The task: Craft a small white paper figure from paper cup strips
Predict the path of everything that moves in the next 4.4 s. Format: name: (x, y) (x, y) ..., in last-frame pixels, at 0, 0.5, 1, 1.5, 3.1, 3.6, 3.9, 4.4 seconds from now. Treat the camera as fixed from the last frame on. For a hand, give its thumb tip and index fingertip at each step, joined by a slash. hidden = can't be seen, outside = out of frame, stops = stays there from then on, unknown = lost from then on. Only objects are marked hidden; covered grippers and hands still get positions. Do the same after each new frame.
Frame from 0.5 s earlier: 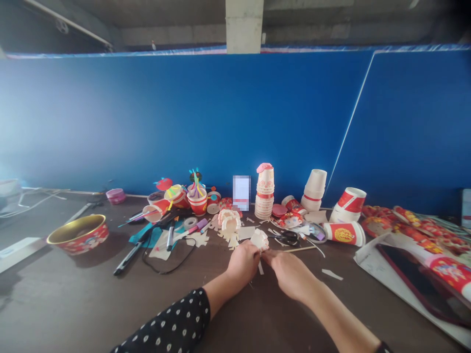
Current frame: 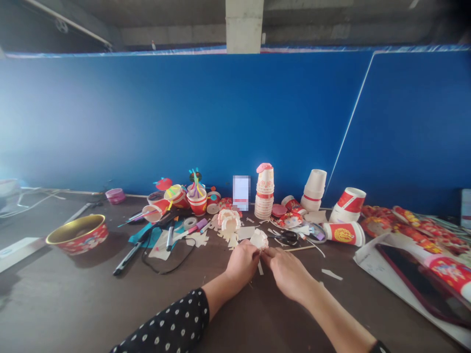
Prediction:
right hand: (269, 259)/(258, 256) (277, 260)/(261, 254) (277, 257)/(268, 259) (277, 256)/(266, 257) (279, 245)/(275, 253) (263, 246)/(256, 249) (263, 246)/(258, 252) (264, 247)/(261, 253)

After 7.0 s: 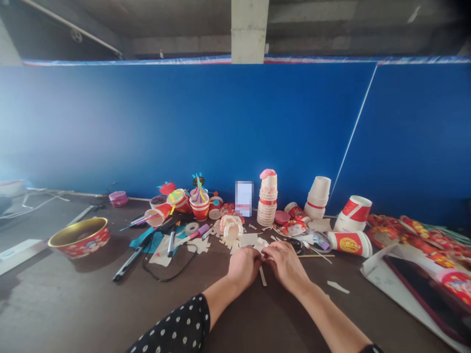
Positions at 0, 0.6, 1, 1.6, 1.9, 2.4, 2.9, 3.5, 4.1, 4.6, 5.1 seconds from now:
thin wooden stick: (301, 256) (302, 256) (306, 256) (307, 257) (306, 257) (307, 266) (309, 269) (314, 275) (313, 275) (312, 274) (312, 278)
left hand: (259, 259)/(260, 263) (258, 257)/(260, 262) (258, 259)/(260, 262) (258, 260)/(260, 261) (257, 261)/(258, 261) (252, 271)/(259, 264) (265, 291)/(264, 276) (265, 288)/(264, 284) (261, 280)/(263, 285) stops
right hand: (268, 255)/(262, 256) (267, 254)/(260, 256) (273, 248)/(266, 244) (282, 255)/(280, 261) (282, 252)/(280, 257) (268, 271)/(267, 277) (270, 278)/(267, 283) (271, 281)/(264, 285) (269, 284)/(264, 285) (272, 280)/(269, 284) (269, 280)/(268, 283)

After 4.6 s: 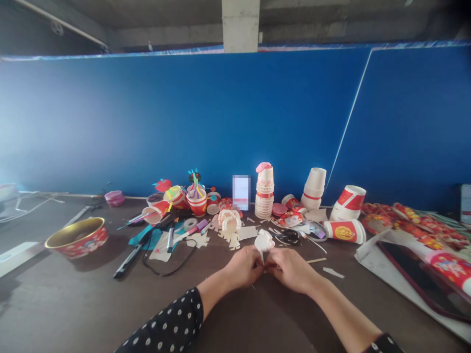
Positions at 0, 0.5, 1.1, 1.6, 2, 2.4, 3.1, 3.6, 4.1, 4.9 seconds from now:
left hand: (260, 268)/(262, 272) (259, 267)/(262, 273) (262, 274)/(265, 275) (261, 274)/(263, 275) (259, 272)/(263, 275) (256, 272)/(260, 274) (256, 268)/(261, 273) stops
right hand: (270, 270)/(268, 274) (268, 269)/(266, 273) (269, 269)/(264, 272) (271, 269)/(266, 272) (271, 267)/(269, 272) (272, 269)/(266, 270) (271, 266)/(267, 270) (272, 270)/(265, 273) (270, 267)/(264, 270) (268, 266)/(261, 265)

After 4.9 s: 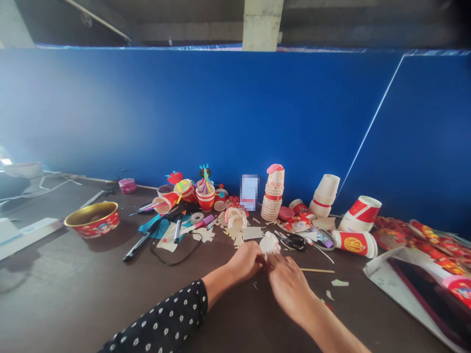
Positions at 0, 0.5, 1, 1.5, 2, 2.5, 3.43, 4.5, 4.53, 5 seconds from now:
left hand: (257, 266)/(264, 270) (260, 265)/(262, 273) (259, 265)/(265, 269) (256, 261)/(265, 262) (264, 263)/(265, 262) (263, 260)/(262, 266) (259, 264)/(264, 260) (263, 260)/(263, 265) (263, 260)/(263, 264) (265, 256)/(266, 266)
right hand: (272, 269)/(264, 267) (280, 273)/(267, 268) (279, 271)/(269, 274) (275, 266)/(267, 267) (272, 265)/(267, 268) (276, 264)/(266, 266) (278, 267)/(269, 270) (277, 270)/(265, 261) stops

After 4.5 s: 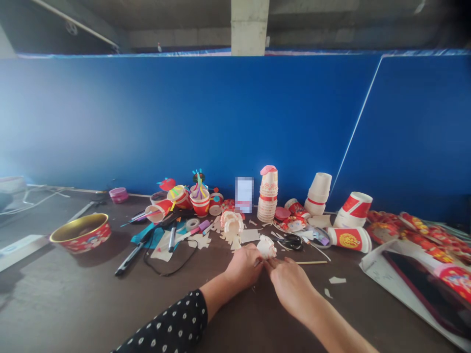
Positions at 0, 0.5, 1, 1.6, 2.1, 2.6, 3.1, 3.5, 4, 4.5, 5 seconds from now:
thin wooden stick: (300, 263) (298, 262) (307, 263) (311, 262) (312, 262) (299, 261) (309, 258) stops
right hand: (275, 272)/(263, 263) (278, 271)/(266, 263) (285, 269)/(275, 270) (286, 268)/(274, 266) (283, 264)/(274, 268) (282, 256)/(278, 264) (273, 251)/(265, 253) (268, 256)/(262, 261) (268, 258)/(261, 263) (269, 257)/(259, 249) (267, 257)/(259, 255)

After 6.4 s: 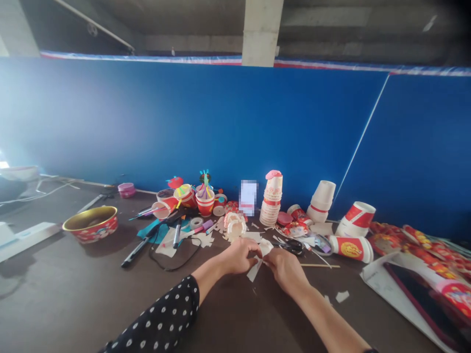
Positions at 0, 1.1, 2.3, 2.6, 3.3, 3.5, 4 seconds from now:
thin wooden stick: (308, 265) (306, 266) (301, 263) (301, 266) (301, 274) (300, 275) (289, 277)
left hand: (255, 262)/(261, 260) (259, 285)/(256, 282) (258, 281)/(261, 282) (257, 288)/(259, 284) (257, 274)/(257, 277) stops
right hand: (268, 259)/(263, 265) (290, 259)/(285, 256) (280, 268)/(277, 276) (279, 270)/(273, 276) (270, 284)/(265, 276) (262, 285)/(260, 277) (267, 281)/(266, 284)

